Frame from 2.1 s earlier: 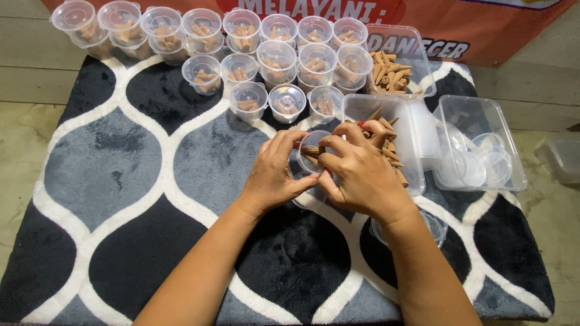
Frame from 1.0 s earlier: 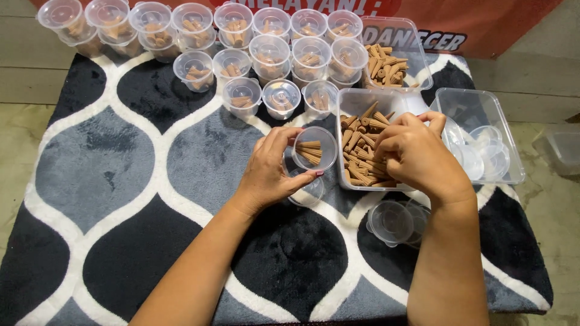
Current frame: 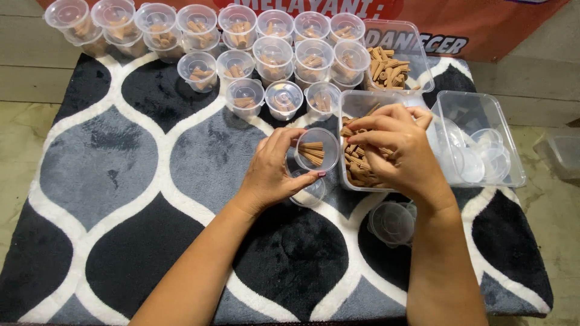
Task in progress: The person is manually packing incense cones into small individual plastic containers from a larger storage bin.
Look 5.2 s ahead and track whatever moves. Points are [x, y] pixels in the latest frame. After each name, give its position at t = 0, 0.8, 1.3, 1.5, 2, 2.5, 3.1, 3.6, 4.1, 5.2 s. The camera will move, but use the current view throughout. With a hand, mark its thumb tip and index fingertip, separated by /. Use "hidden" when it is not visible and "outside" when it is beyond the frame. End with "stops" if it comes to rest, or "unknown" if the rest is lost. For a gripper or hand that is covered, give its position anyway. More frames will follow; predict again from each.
small clear plastic cup: [316, 151] [316, 151] [317, 152] [317, 152] [316, 152] [315, 152] [302, 139] [274, 118] [285, 127] [265, 122]
round clear plastic lid: [307, 191] [307, 191] [307, 191] [307, 191] [307, 191] [307, 191] [307, 191] [295, 193] hidden [296, 153]
brown incense cone: [349, 132] [310, 151] hidden hidden hidden hidden hidden hidden hidden hidden
left hand: [319, 176]/[305, 133] [315, 180]/[309, 135] [320, 178]/[308, 134] [320, 178]/[308, 134] [319, 178]/[307, 134] [321, 178]/[307, 132] [307, 163]/[289, 122] [288, 140]/[256, 106] [292, 150]/[269, 113] [284, 138]/[247, 112]
right hand: [366, 145]/[350, 148] [322, 159]/[311, 163] [372, 147]/[365, 155] [366, 152]/[359, 160] [364, 152]/[361, 158] [340, 155]/[332, 155] [333, 151]/[333, 166] [297, 210]/[297, 184] [285, 171]/[283, 158] [292, 169]/[277, 163]

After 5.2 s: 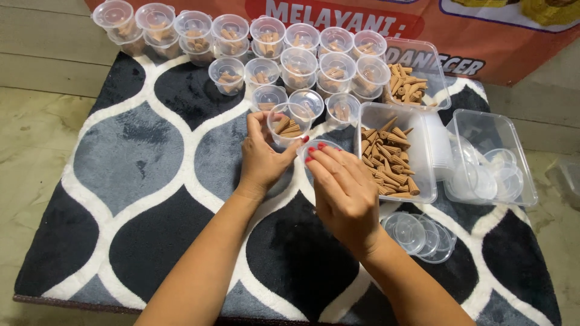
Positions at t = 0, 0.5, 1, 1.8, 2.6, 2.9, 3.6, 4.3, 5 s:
small clear plastic cup: [289, 126] [308, 140] [312, 138] [307, 147] [310, 147] [311, 147] [312, 144] [304, 150] [305, 151]
round clear plastic lid: [321, 155] [311, 136] [313, 134] [307, 146] [310, 145] [311, 145] [312, 142] [304, 148] [305, 150]
left hand: [305, 142]/[272, 116] [312, 153]/[294, 126] [300, 159]/[298, 121] [302, 130]/[300, 125] [309, 140]/[302, 128] [310, 141]/[303, 127] [306, 145]/[296, 129] [295, 144]/[296, 132] [296, 146]/[300, 133]
right hand: [316, 170]/[303, 163] [315, 168]/[302, 140] [294, 174]/[301, 138] [318, 152]/[320, 133] [316, 146]/[321, 133] [317, 146]/[322, 134] [315, 144]/[324, 136] [309, 152]/[319, 145] [311, 149]/[319, 145]

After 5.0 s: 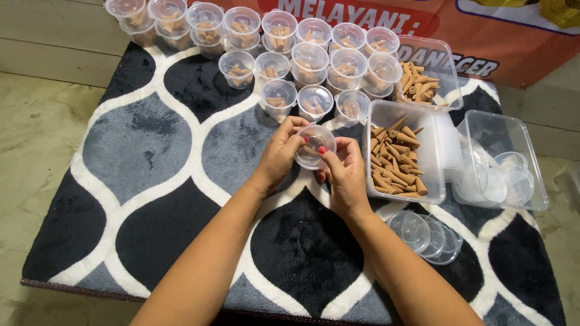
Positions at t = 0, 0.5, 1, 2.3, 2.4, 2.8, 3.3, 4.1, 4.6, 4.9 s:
small clear plastic cup: [314, 148] [315, 149] [315, 146] [314, 158] [315, 155] [317, 152] [317, 151] [321, 155] [330, 145] [319, 144]
round clear plastic lid: [314, 147] [315, 148] [315, 145] [314, 158] [315, 155] [317, 150] [317, 150] [321, 154] [330, 144] [320, 142]
left hand: [304, 142]/[309, 130] [307, 143]/[309, 129] [305, 140]/[307, 128] [314, 147]/[320, 141] [316, 142]/[317, 129] outside outside outside/[174, 295] [320, 135]/[299, 116] [309, 155]/[302, 131]
right hand: [320, 146]/[328, 142] [322, 145]/[328, 143] [317, 149]/[329, 140] [309, 152]/[321, 145] [314, 149]/[323, 140] [319, 152]/[320, 133] [309, 145]/[321, 132] [306, 152]/[319, 131] [351, 136]/[335, 127] [330, 142]/[332, 131]

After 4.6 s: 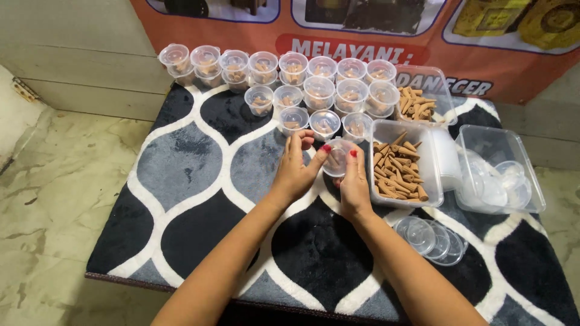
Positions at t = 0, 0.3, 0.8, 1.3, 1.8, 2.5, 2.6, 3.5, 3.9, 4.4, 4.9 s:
small clear plastic cup: [338, 158] [330, 158] [326, 161] [324, 161] [321, 163] [322, 167] [321, 170] [325, 160] stops
round clear plastic lid: [338, 157] [330, 156] [325, 159] [324, 160] [320, 162] [321, 166] [321, 170] [325, 159] stops
left hand: [329, 148]/[311, 135] [321, 167]/[314, 147] [318, 172]/[313, 146] [315, 163]/[314, 147] [308, 157]/[317, 149] [313, 166]/[315, 151] [313, 164]/[317, 153] [311, 167]/[312, 150] [321, 177]/[317, 148] [318, 170]/[312, 146] [318, 169]/[314, 148]
right hand: [356, 149]/[342, 143] [339, 156]/[340, 147] [331, 154]/[334, 152] [329, 156]/[331, 158] [323, 162]/[332, 155] [329, 159]/[333, 162] [322, 167]/[331, 163] [335, 158]/[338, 157] [324, 161]/[332, 157] [331, 157]/[340, 154] [334, 157]/[339, 154]

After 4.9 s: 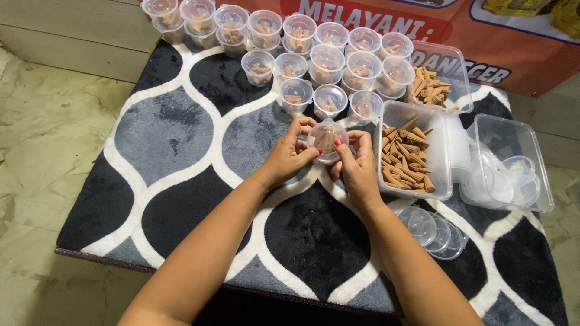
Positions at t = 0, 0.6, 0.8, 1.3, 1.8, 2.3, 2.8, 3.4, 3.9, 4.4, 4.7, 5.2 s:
small clear plastic cup: [327, 142] [326, 139] [326, 142] [327, 144] [323, 149] [322, 153] [323, 150] [325, 148] [325, 150] [325, 150] [327, 144] [326, 143]
round clear plastic lid: [327, 140] [326, 137] [326, 140] [327, 142] [323, 148] [322, 152] [323, 149] [325, 147] [325, 148] [325, 148] [327, 142] [325, 141]
left hand: [319, 151]/[317, 127] [316, 148]/[315, 124] [315, 146]/[318, 125] [322, 146]/[319, 123] [313, 141]/[317, 129] [318, 150]/[322, 134] [313, 147]/[318, 132] [312, 143]/[319, 127] [313, 148]/[321, 129] stops
right hand: [338, 139]/[343, 135] [328, 147]/[342, 136] [321, 153]/[337, 130] [340, 137]/[341, 137] [320, 152]/[334, 139] [317, 155]/[329, 139] [325, 150]/[338, 142] [320, 150]/[334, 135] [329, 144]/[340, 139] [324, 148]/[335, 138] [329, 145]/[342, 139] [330, 141]/[341, 134]

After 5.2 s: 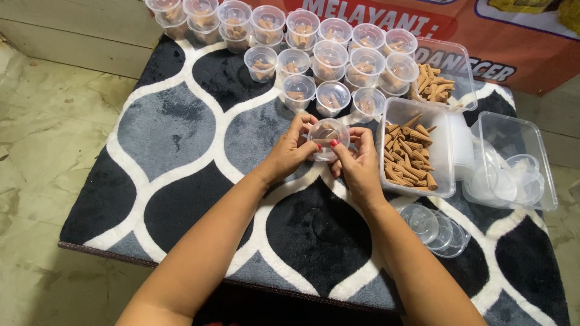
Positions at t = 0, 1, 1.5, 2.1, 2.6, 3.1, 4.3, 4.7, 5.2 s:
small clear plastic cup: [328, 140] [324, 139] [231, 94] [224, 60] stops
round clear plastic lid: [328, 139] [324, 137] [231, 89] [223, 55] stops
small clear plastic cup: hidden hidden hidden hidden hidden hidden [487, 197] [362, 142] [344, 122]
left hand: [318, 146]/[318, 125] [327, 164]/[324, 114] [246, 105]/[212, 82] [234, 95]/[202, 68] [237, 100]/[214, 68] [239, 98]/[222, 71] [257, 86]/[246, 75] [371, 164]/[365, 110] [345, 141]/[335, 93]
right hand: [333, 138]/[344, 132] [338, 137]/[338, 138] [332, 142]/[331, 141] [328, 142]/[330, 140] [317, 156]/[317, 156] [458, 154]/[444, 145] [528, 201]/[524, 197] [388, 134]/[385, 128] [427, 166]/[425, 171]

